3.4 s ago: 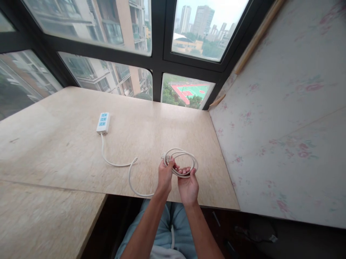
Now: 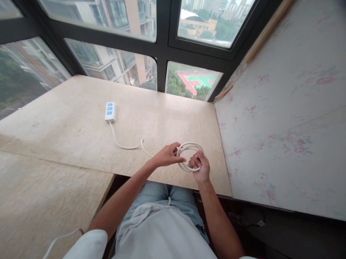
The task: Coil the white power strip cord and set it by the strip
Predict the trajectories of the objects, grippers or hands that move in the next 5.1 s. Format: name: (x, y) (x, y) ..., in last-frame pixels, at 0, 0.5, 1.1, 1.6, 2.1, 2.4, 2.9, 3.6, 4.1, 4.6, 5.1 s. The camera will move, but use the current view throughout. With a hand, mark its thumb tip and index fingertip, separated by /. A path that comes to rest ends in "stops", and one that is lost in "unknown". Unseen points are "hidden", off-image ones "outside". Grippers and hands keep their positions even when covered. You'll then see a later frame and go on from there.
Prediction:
white power strip with cord: (189, 156) (209, 151) (219, 183) (191, 157) (180, 145) (182, 149) (183, 158) (178, 175) (180, 169) (176, 167) (174, 175)
left hand: (188, 159)/(184, 153) (164, 154)/(162, 148) (155, 139)/(154, 139) (156, 149)/(156, 141) (158, 159)/(155, 151) (169, 161)/(166, 159) (181, 159)/(176, 155) (180, 166)/(182, 160) (182, 164)/(180, 151) (179, 163)/(176, 154) (175, 169)/(182, 168)
right hand: (199, 150)/(198, 159) (218, 148)/(216, 154) (225, 173)/(224, 180) (200, 154)/(199, 158) (189, 144)/(185, 149) (192, 149)/(187, 157) (188, 163)/(185, 167) (181, 171)/(179, 160) (183, 161)/(184, 165) (181, 162)/(186, 168) (179, 175)/(177, 158)

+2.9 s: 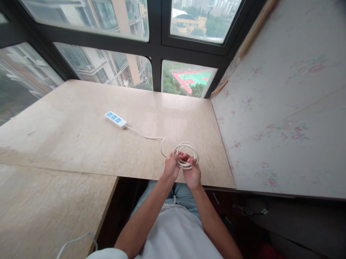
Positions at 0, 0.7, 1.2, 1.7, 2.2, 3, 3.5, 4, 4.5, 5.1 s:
white power strip with cord: (185, 155) (181, 172) (183, 166) (179, 164) (177, 173) (177, 158) (178, 161) (178, 163) (176, 168) (176, 166)
left hand: (183, 156)/(178, 152) (183, 163)/(184, 157) (185, 161)/(181, 148) (181, 160)/(178, 152) (178, 167)/(185, 165) (170, 149)/(168, 150) (173, 150)/(168, 149) (173, 160)/(171, 155) (174, 159)/(174, 157) (174, 156)/(175, 155)
right hand: (191, 159)/(188, 163) (185, 168)/(181, 157) (186, 158)/(187, 162) (184, 159)/(189, 165) (183, 172)/(179, 156) (184, 160)/(186, 151) (183, 163)/(182, 154) (184, 161)/(184, 160) (183, 158)/(181, 160) (177, 149)/(175, 161)

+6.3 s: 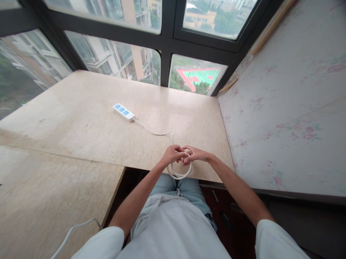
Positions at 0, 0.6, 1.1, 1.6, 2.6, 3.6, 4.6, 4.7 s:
white power strip with cord: (180, 165) (189, 163) (205, 156) (211, 143) (204, 139) (208, 146) (202, 145) (201, 145)
left hand: (189, 155)/(184, 154) (186, 141)/(187, 136) (176, 144)/(180, 138) (182, 146)/(183, 146) (204, 143)/(201, 142) (206, 144)/(203, 144) (199, 138)/(197, 137) (200, 137)/(197, 136)
right hand: (185, 162)/(181, 154) (193, 160)/(191, 158) (206, 155)/(206, 155) unknown

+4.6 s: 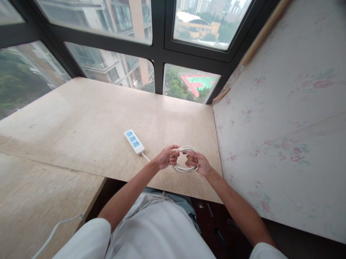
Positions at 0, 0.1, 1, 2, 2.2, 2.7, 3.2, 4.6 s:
white power strip with cord: (184, 159) (184, 159) (186, 163) (192, 148) (191, 147) (189, 147) (188, 149) (185, 153)
left hand: (181, 152)/(181, 150) (181, 151)/(181, 149) (181, 151)/(179, 139) (166, 143)/(164, 147) (173, 142)/(171, 145) (183, 147)/(177, 150) (183, 148)/(182, 150) (187, 145)/(188, 142)
right hand: (189, 152)/(184, 155) (188, 153)/(185, 157) (182, 157)/(186, 158) (201, 143)/(199, 146) (203, 144)/(198, 148) (198, 148)/(192, 150) (191, 151)/(189, 151) (187, 147)/(187, 149)

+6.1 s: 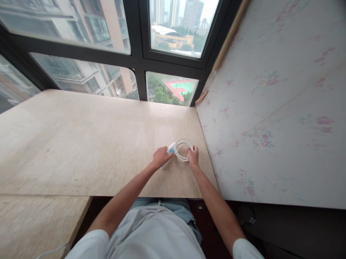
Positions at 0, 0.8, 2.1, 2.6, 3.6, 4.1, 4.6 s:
white power strip with cord: (181, 150) (183, 155) (179, 147) (178, 147) (179, 142) (178, 144) (179, 147)
left hand: (172, 153)/(168, 153) (186, 152)/(187, 140) (184, 143)/(180, 142) (184, 141)/(179, 141) (180, 134)/(177, 137) (179, 135)/(175, 137) (182, 138)/(178, 141)
right hand: (188, 148)/(189, 147) (188, 150)/(184, 144) (189, 146)/(190, 140) (185, 145)/(186, 141) (187, 137)/(189, 139) (184, 137)/(186, 139) (184, 138)/(182, 140)

